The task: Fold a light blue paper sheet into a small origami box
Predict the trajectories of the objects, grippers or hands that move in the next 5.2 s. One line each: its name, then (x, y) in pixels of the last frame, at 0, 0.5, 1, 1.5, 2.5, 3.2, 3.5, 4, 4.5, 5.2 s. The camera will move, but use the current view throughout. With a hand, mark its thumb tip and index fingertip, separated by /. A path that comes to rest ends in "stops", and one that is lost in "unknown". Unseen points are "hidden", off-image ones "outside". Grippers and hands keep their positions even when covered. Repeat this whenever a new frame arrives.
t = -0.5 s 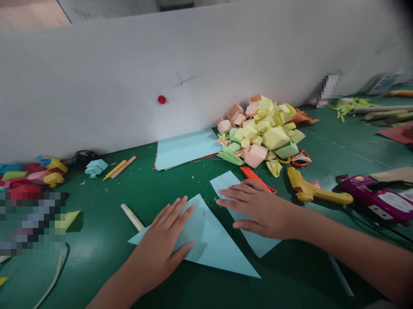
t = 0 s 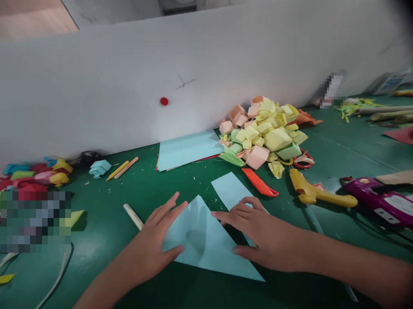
light blue square paper sheet: (201, 239) (199, 217) (194, 235) (200, 236) (204, 214) (208, 216) (211, 225) (212, 223) (208, 220) (204, 219)
left hand: (183, 244)/(185, 205) (161, 228)/(161, 207) (167, 265)/(177, 274) (161, 280)/(180, 283) (193, 261)/(203, 221) (180, 249)/(197, 230) (177, 239)/(181, 203) (197, 254)/(211, 231) (197, 243)/(208, 221) (196, 239)/(207, 220)
right hand: (235, 251)/(213, 217) (243, 221)/(226, 204) (245, 208)/(227, 207) (246, 193)/(233, 192) (242, 230)/(234, 233) (239, 223)/(242, 226) (233, 228)/(254, 224) (233, 222)/(221, 203) (215, 259)/(204, 217) (202, 239)/(199, 202)

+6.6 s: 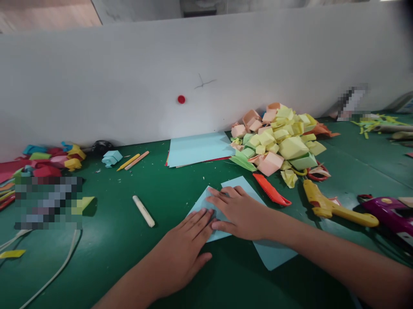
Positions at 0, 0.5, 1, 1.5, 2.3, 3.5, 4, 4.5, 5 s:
left hand: (208, 254)/(221, 225) (215, 273)/(221, 226) (217, 276)/(221, 227) (216, 277)/(220, 226) (213, 274)/(221, 223) unknown
right hand: (213, 227)/(209, 202) (213, 227)/(209, 203) (214, 229)/(209, 202) (214, 229)/(209, 202) (229, 290)/(211, 243) (233, 269)/(214, 242) (244, 245)/(233, 245) (264, 227)/(278, 240) (278, 218)/(292, 231)

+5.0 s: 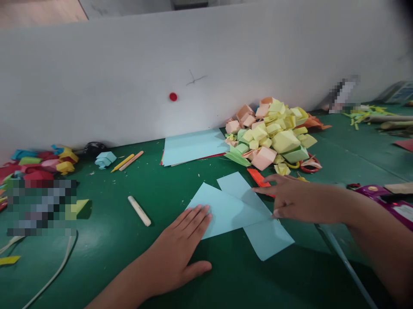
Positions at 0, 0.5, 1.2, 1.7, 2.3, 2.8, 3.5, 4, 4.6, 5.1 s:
light blue square paper sheet: (216, 212) (216, 212) (212, 214) (211, 216) (210, 217) (209, 214) (210, 206) (210, 215) (213, 171) (206, 207)
left hand: (210, 266)/(215, 217) (210, 266)/(215, 217) (200, 251)/(216, 237) (170, 249)/(162, 265) (151, 242)/(141, 258) (173, 252)/(180, 219) (164, 221)/(181, 219) (172, 224)/(182, 206) (164, 215)/(167, 195) (176, 209)/(176, 207)
right hand: (270, 212)/(284, 223) (252, 216)/(242, 215) (237, 235)/(225, 234) (238, 233)/(227, 235) (240, 234)/(229, 235) (236, 225)/(220, 196) (244, 211)/(228, 211) (252, 228)/(235, 229) (250, 186)/(245, 187) (240, 190)/(240, 192)

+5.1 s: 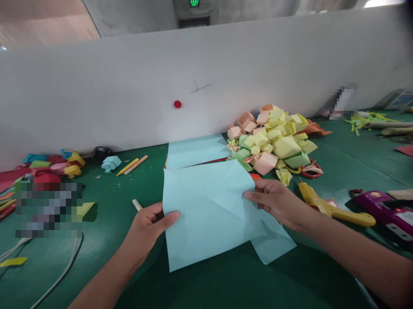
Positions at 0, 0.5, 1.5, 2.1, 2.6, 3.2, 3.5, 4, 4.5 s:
light blue square paper sheet: (210, 210) (211, 208) (214, 222) (213, 202) (213, 200) (214, 201) (213, 206) (218, 215) (221, 222)
left hand: (181, 211)/(180, 210) (181, 212)/(179, 216) (173, 220)/(187, 208) (189, 231)/(202, 216) (198, 228)/(203, 209) (185, 222)/(196, 217) (177, 216)/(182, 211) (176, 207)/(180, 206) (181, 213)/(182, 218)
right hand: (242, 194)/(243, 196) (242, 199)/(240, 201) (249, 205)/(231, 200) (244, 210)/(230, 208) (240, 210)/(227, 201) (239, 202)/(227, 193) (241, 200)/(231, 192) (242, 198)/(238, 187) (240, 201)/(240, 199)

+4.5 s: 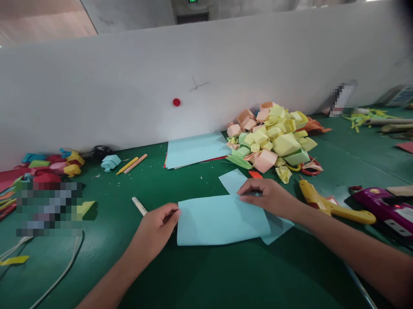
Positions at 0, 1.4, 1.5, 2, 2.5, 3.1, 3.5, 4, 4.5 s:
left hand: (181, 211)/(181, 216) (206, 248)/(219, 236) (206, 248)/(219, 236) (205, 248)/(219, 236) (205, 249)/(218, 236) (205, 248)/(221, 236) (205, 248)/(219, 236) (204, 250)/(221, 237) (204, 251)/(219, 237)
right hand: (240, 198)/(240, 196) (240, 202)/(237, 201) (240, 202)/(237, 202) (240, 203)/(238, 202) (240, 203)/(235, 199) (239, 203)/(235, 199) (239, 202)/(235, 200) (239, 202)/(235, 200) (245, 221)/(234, 216)

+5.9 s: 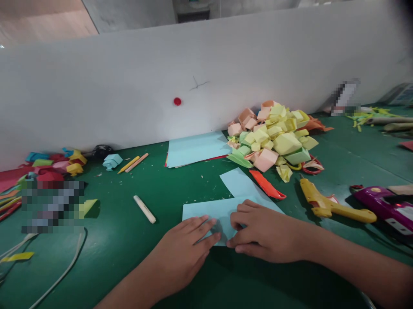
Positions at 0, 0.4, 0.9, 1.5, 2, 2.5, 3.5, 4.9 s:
left hand: (205, 247)/(220, 237) (215, 256)/(224, 247) (214, 255)/(226, 244) (215, 257)/(225, 246) (212, 253)/(222, 247) (208, 253)/(218, 249) (206, 253)/(215, 251) (185, 250)/(210, 250)

